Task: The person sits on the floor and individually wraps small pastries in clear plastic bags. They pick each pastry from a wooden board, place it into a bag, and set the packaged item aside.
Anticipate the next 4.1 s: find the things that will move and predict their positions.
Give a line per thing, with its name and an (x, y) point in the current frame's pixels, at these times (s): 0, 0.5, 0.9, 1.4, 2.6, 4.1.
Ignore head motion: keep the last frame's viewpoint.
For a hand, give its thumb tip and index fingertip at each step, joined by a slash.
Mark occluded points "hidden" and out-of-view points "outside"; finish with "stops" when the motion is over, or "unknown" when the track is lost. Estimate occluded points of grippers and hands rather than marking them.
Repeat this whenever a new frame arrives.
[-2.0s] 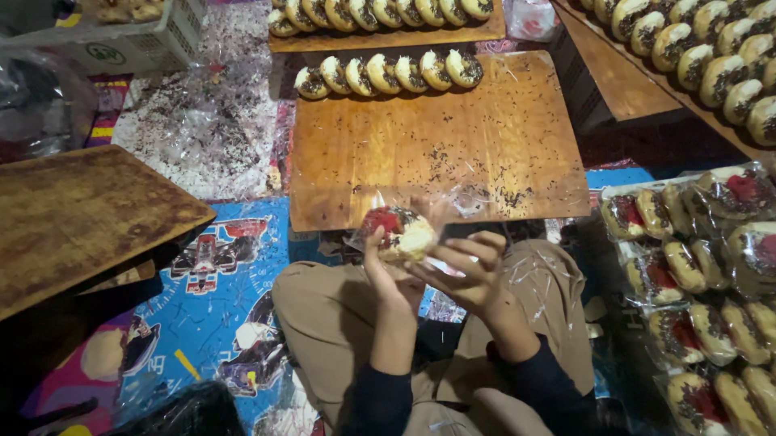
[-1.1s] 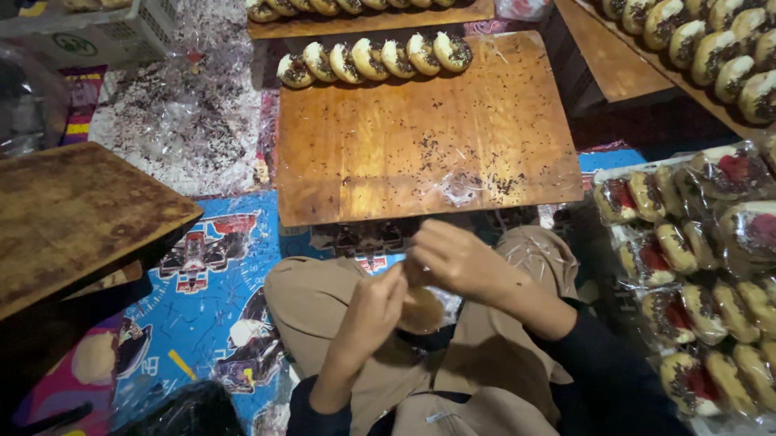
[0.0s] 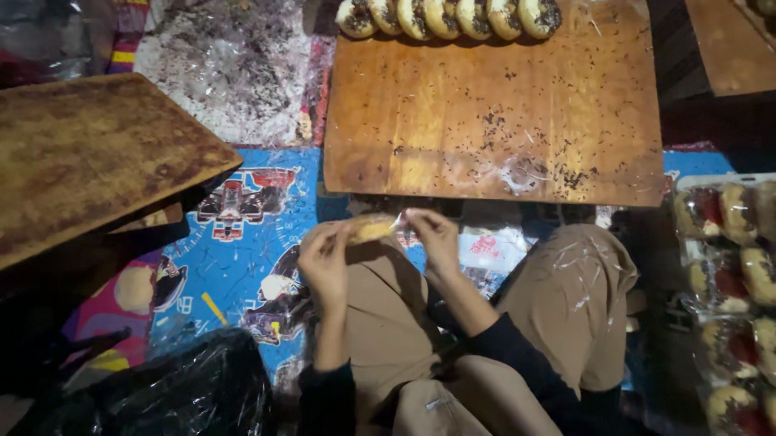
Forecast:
sprinkled cream donut: (371, 229) (400, 231) (415, 214) (419, 224) stops
sprinkled cream donut: (540, 15) (540, 15) (540, 15) (540, 15) (540, 15) (474, 225)
clear plastic bag with red logo: (377, 228) (398, 230) (415, 214) (419, 224) stops
clear plastic bag with red logo: hidden hidden (478, 240) (553, 182) (421, 167) (413, 195)
left hand: (345, 236)/(343, 235) (379, 231)/(371, 237) (429, 218)/(423, 215) (545, 226)/(549, 213) (397, 151)/(408, 131) (379, 196)/(402, 179)
right hand: (411, 226)/(406, 225) (484, 228)/(489, 224) (491, 229)/(487, 223) (524, 216)/(528, 189) (468, 199)/(437, 171) (478, 248)/(552, 189)

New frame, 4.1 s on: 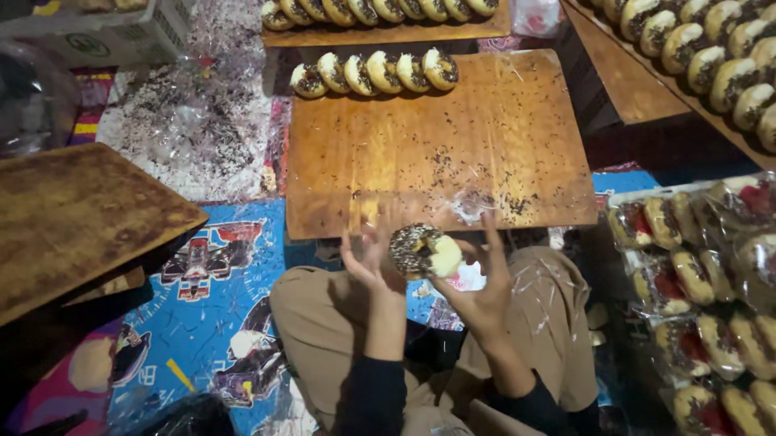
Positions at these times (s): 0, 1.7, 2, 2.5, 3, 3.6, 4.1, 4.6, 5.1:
sprinkled cream donut: (424, 253) (351, 277) (378, 297) (328, 268) (351, 288) (382, 265) (382, 257) stops
sprinkled cream donut: (440, 70) (440, 70) (440, 70) (440, 70) (440, 70) (440, 70) (440, 70) (431, 60) (470, 127)
clear plastic bag with red logo: (373, 233) (351, 273) (377, 299) (333, 268) (350, 289) (383, 265) (382, 257) stops
clear plastic bag with red logo: hidden hidden hidden hidden hidden (444, 273) (516, 227) (307, 213) (318, 235)
left hand: (341, 235)/(363, 218) (338, 283)/(327, 250) (342, 287)/(334, 269) (297, 286)/(297, 285) (331, 284)/(324, 291) (421, 267)/(398, 252) (523, 280)/(529, 252) (290, 210)/(298, 201) (299, 230)/(309, 223)
right hand: (433, 275)/(490, 215) (435, 315)/(444, 250) (380, 295)/(385, 262) (364, 263)/(361, 271) (427, 272)/(434, 272) (455, 261)/(453, 254) (489, 254)/(494, 225) (416, 83)/(432, 55) (486, 161)/(511, 110)

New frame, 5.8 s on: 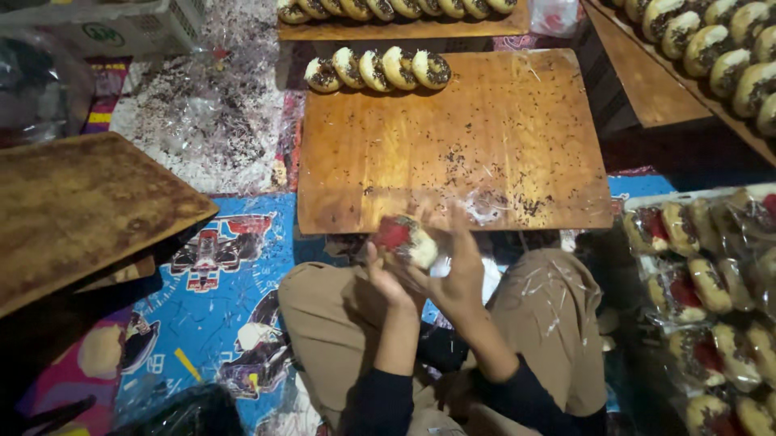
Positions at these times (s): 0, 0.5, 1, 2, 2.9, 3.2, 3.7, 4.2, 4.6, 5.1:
sprinkled cream donut: (407, 243) (437, 318) (420, 320) (362, 289) (396, 260) stops
clear plastic bag with red logo: (396, 236) (437, 308) (429, 310) (363, 289) (396, 260) stops
clear plastic bag with red logo: hidden hidden hidden hidden hidden (460, 271) (459, 274) (533, 232) (312, 207) (320, 230)
left hand: (360, 242)/(382, 222) (423, 279)/(427, 264) (404, 293)/(403, 289) (327, 271)/(333, 274) (401, 250)/(385, 240) (448, 255)/(436, 241) (430, 286)/(429, 281) (527, 290)/(540, 265) (305, 201)/(307, 196) (307, 225)/(310, 220)
right hand: (404, 268)/(439, 216) (425, 275)/(423, 258) (451, 266)/(455, 253) (390, 256)/(385, 260) (462, 251)/(464, 248) (473, 275)/(470, 272) (462, 249)/(462, 244) (524, 255)/(536, 232) (421, 94)/(438, 75) (527, 111)/(540, 81)

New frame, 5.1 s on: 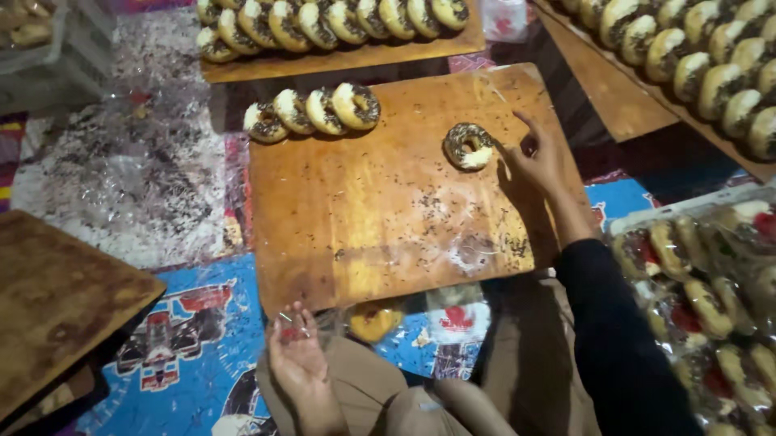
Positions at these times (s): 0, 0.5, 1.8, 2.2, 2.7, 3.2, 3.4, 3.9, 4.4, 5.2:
sprinkled cream donut: (468, 147) (440, 208) (401, 377) outside outside (350, 433) (402, 397) (389, 432) (337, 413) (574, 388)
clear plastic bag with red logo: (292, 329) (335, 293) (394, 373) outside outside (351, 432) (402, 401) outside (337, 414) (577, 389)
left hand: (275, 328)/(278, 319) (308, 300)/(318, 292) (383, 376)/(388, 339) (451, 427)/(455, 407) outside outside/(326, 408) outside/(364, 435) (347, 424)/(351, 421) outside (392, 313)/(374, 292)
right hand: (501, 153)/(509, 119) (447, 242)/(499, 170) outside outside outside (536, 374)/(520, 335) (406, 435)/(418, 357) (406, 391)/(385, 388) (366, 410)/(369, 418) (578, 410)/(595, 383)

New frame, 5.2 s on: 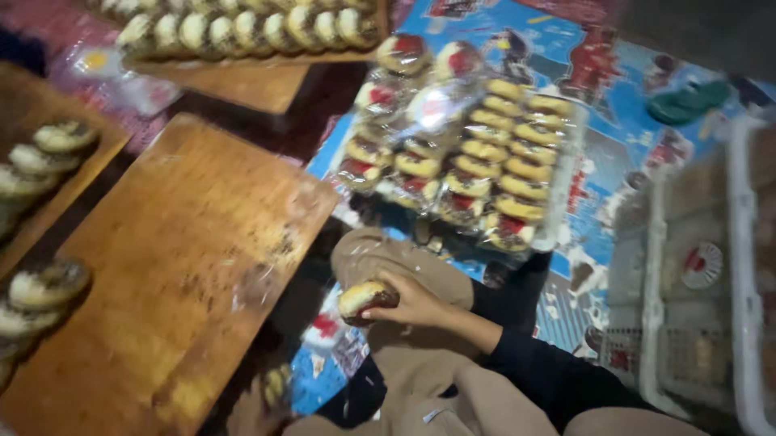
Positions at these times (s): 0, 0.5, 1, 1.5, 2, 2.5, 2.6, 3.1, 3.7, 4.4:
sprinkled cream donut: hidden hidden hidden hidden hidden hidden hidden hidden (368, 338) (478, 157)
sprinkled cream donut: hidden hidden (262, 384) (262, 384) (262, 384) (272, 382) (273, 383) (269, 390) (392, 337) (484, 126)
sprinkled cream donut: (274, 385) (252, 390) (359, 387) (394, 306) (496, 106) (499, 106) (499, 106) (499, 106) (499, 106) hidden
sprinkled cream donut: (366, 302) (365, 303) (365, 359) (413, 303) (504, 86) (509, 80) stops
clear plastic bag with red logo: hidden hidden hidden hidden hidden hidden hidden hidden (366, 338) (478, 157)
clear plastic bag with red logo: hidden hidden (262, 384) (262, 384) (262, 384) (272, 382) (273, 383) (269, 390) (394, 336) (484, 125)
clear plastic bag with red logo: (274, 385) (252, 390) (359, 387) (394, 306) (496, 106) (499, 106) (499, 106) (499, 106) (499, 106) hidden
clear plastic bag with red logo: (366, 302) (365, 303) (365, 358) (414, 303) (506, 83) (510, 77) stops
left hand: (253, 379)/(223, 381) (305, 350)/(277, 340) (352, 366)/(355, 335) (389, 339)/(397, 302) (321, 341)/(314, 330) (302, 386)/(271, 394) (302, 389)/(273, 394) (290, 390)/(281, 392) (370, 349)/(385, 325) (340, 326)/(373, 303)
right hand: (367, 318)/(367, 288) (368, 321)/(362, 285) (354, 346)/(355, 322) (428, 323)/(396, 254) (498, 126)/(506, 42) (532, 78)/(564, 17) (554, 91)/(583, 32) (497, 300)/(467, 263) (404, 370)/(367, 305) (482, 166)/(488, 98)

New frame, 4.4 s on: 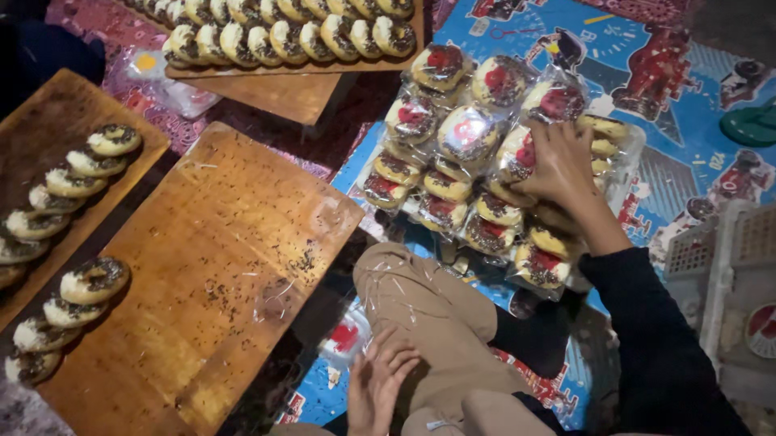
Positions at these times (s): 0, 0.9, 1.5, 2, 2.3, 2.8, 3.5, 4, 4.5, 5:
sprinkled cream donut: (524, 155) (517, 171) hidden hidden hidden hidden hidden hidden hidden hidden
sprinkled cream donut: (96, 281) (96, 281) (96, 281) (96, 281) (96, 281) (96, 281) (96, 281) (172, 288) (216, 304) outside
clear plastic bag with red logo: (524, 154) (519, 171) hidden hidden hidden hidden hidden hidden hidden hidden
clear plastic bag with red logo: hidden hidden hidden (341, 355) (321, 395) (268, 399) outside outside outside outside
left hand: (357, 355)/(393, 330) outside/(378, 413) outside outside (322, 407)/(317, 396) (293, 415)/(277, 397) outside outside outside outside
right hand: (518, 194)/(530, 123) outside (323, 333)/(322, 324) (327, 342)/(325, 332) (351, 394)/(340, 393) (305, 402)/(274, 388) (123, 351)/(116, 328) (183, 294)/(158, 290) (222, 339)/(196, 285) outside/(258, 412)

